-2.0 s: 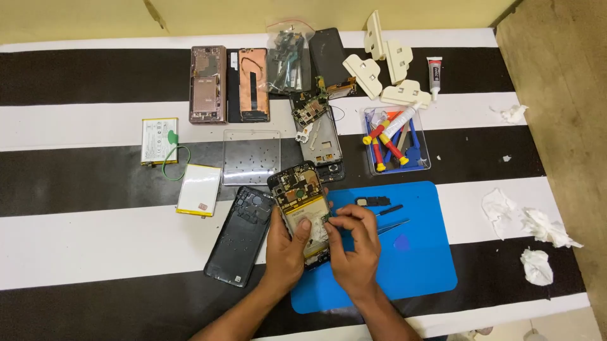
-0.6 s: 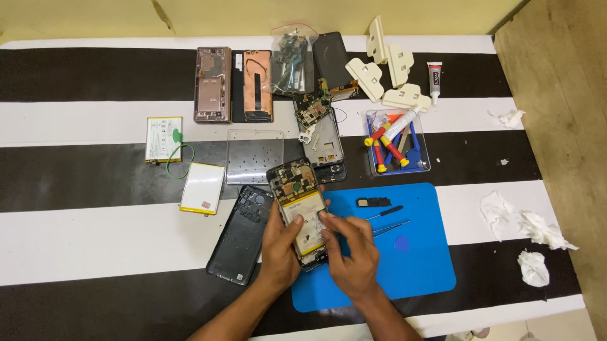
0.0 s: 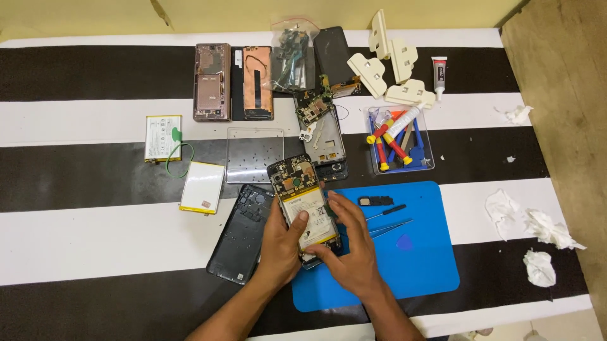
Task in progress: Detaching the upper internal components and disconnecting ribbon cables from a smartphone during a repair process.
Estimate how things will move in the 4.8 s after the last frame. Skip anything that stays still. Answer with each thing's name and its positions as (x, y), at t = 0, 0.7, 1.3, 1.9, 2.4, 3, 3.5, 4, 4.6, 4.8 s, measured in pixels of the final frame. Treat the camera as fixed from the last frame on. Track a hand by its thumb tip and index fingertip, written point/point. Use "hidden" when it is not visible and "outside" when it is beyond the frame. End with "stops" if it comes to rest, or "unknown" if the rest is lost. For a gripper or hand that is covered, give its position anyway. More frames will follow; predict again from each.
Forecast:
opened smartphone with exposed board and battery: (305, 209) (304, 209) (304, 211) (314, 219) (320, 225) (321, 223) (321, 223) (324, 225) stops
left hand: (305, 213)/(299, 191) (306, 213)/(297, 195) (308, 216)/(300, 198) (329, 228)/(310, 198) (335, 235)/(321, 206) (333, 233)/(320, 203) (331, 230)/(319, 201) (332, 235)/(321, 207) stops
right hand: (309, 247)/(332, 203) (313, 239)/(336, 190) (331, 227)/(325, 217) (344, 234)/(340, 230) (336, 209)/(326, 193) (333, 206)/(327, 196) (334, 206)/(323, 191) (337, 210)/(331, 199) (338, 211)/(330, 195) (338, 211)/(330, 193)

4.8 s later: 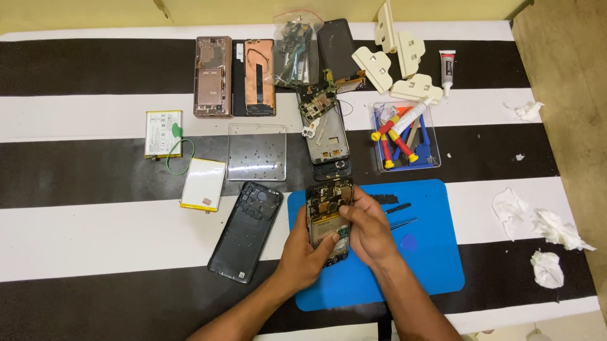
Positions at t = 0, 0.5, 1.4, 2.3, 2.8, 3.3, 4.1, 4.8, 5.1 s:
left hand: (336, 233)/(326, 203) (334, 228)/(324, 197) (337, 232)/(326, 201) (333, 231)/(319, 200) (333, 233)/(320, 206) (334, 231)/(321, 203) (333, 228)/(320, 198) (295, 198)/(322, 194) (299, 201)/(304, 191)
right hand: (341, 208)/(332, 190) (342, 205)/(332, 187) (343, 206)/(334, 189) (336, 204)/(330, 192) (334, 206)/(327, 193) (342, 208)/(329, 191) (340, 208)/(330, 187) (316, 217)/(314, 202) (315, 212)/(311, 204)

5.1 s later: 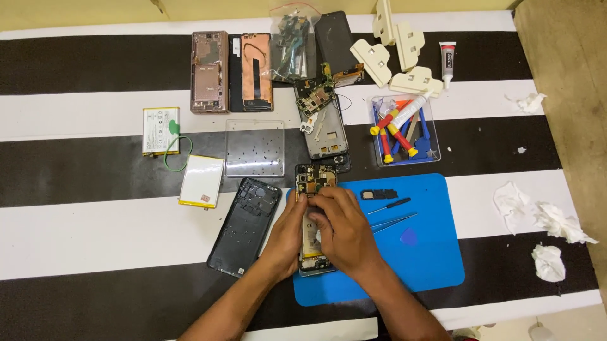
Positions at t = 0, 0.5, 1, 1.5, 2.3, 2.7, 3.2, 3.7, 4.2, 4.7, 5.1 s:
left hand: (297, 198)/(303, 188) (295, 197)/(298, 187) (317, 216)/(314, 193) (325, 225)/(322, 203) (322, 223)/(318, 198) (323, 226)/(320, 199) (324, 224)/(318, 198) (321, 226)/(317, 201) (320, 228)/(314, 201) (318, 228)/(313, 203) (322, 226)/(318, 200)
right hand: (313, 209)/(309, 202) (319, 215)/(316, 203) (343, 207)/(348, 197) (336, 206)/(326, 190) (334, 206)/(324, 191) (342, 208)/(329, 191) (334, 206)/(326, 195) (339, 217)/(329, 200) (332, 217)/(330, 191) (337, 218)/(341, 207) (340, 216)/(344, 208)

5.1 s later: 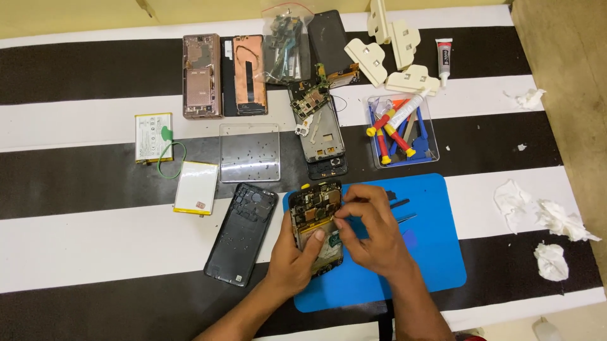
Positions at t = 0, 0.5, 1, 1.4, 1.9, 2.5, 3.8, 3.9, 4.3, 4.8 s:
opened smartphone with exposed board and battery: (316, 229) (315, 228) (316, 231) (316, 230) (318, 229) (319, 230) (319, 231) (319, 230) (316, 228) (298, 216)
left hand: (319, 231)/(314, 204) (318, 232)/(315, 207) (319, 236)/(311, 213) (318, 233)/(313, 210) (320, 231)/(315, 207) (321, 228)/(316, 201) (321, 220)/(321, 200) (321, 220)/(320, 198) (318, 217)/(316, 197) (299, 205)/(295, 187)
right hand: (337, 220)/(341, 212) (334, 214)/(343, 202) (329, 215)/(319, 199) (335, 217)/(321, 197) (332, 212)/(322, 205) (339, 208)/(327, 210) (425, 220)/(422, 205) (421, 228)/(419, 215) (398, 220)/(395, 206) (382, 207)/(375, 193)

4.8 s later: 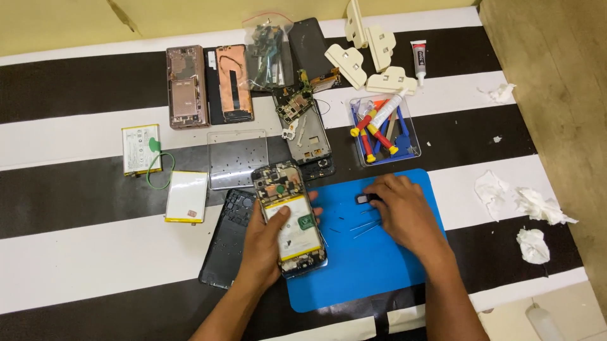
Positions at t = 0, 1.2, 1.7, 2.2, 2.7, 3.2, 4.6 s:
opened smartphone with exposed board and battery: (289, 218) (295, 248) (280, 235) (303, 229) (298, 228) (309, 233) (318, 240)
black phone back cover: (230, 239) (243, 233) stops
black motherboard cover plate: hidden hidden hidden (330, 197) (312, 203) (338, 201) (324, 207)
left hand: (289, 207)/(285, 190) (292, 241)/(300, 214) (279, 229)/(279, 210) (302, 222)/(297, 207) (297, 221)/(290, 202) (311, 225)/(306, 209) (322, 229)/(320, 209)
right hand: (370, 204)/(363, 191) (252, 210)/(257, 206) (300, 187)/(301, 179) (345, 210)/(353, 215) (328, 217)/(332, 222) (353, 206)/(359, 209) (332, 212)/(332, 194)

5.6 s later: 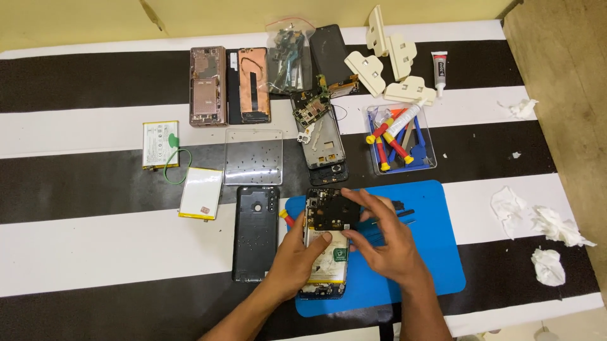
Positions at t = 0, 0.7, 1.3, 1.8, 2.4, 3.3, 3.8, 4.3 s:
left hand: (330, 234)/(327, 211) (331, 236)/(330, 215) (334, 238)/(332, 216) (333, 237)/(332, 216) (333, 237)/(331, 215) (336, 236)/(338, 220) (339, 239)/(340, 223) (338, 238)/(338, 216)
right hand: (346, 235)/(359, 192) (340, 236)/(348, 195) (342, 233)/(381, 183) (342, 232)/(379, 183) (344, 228)/(365, 187) (337, 234)/(343, 201) (337, 235)/(338, 201) (337, 235)/(338, 205)

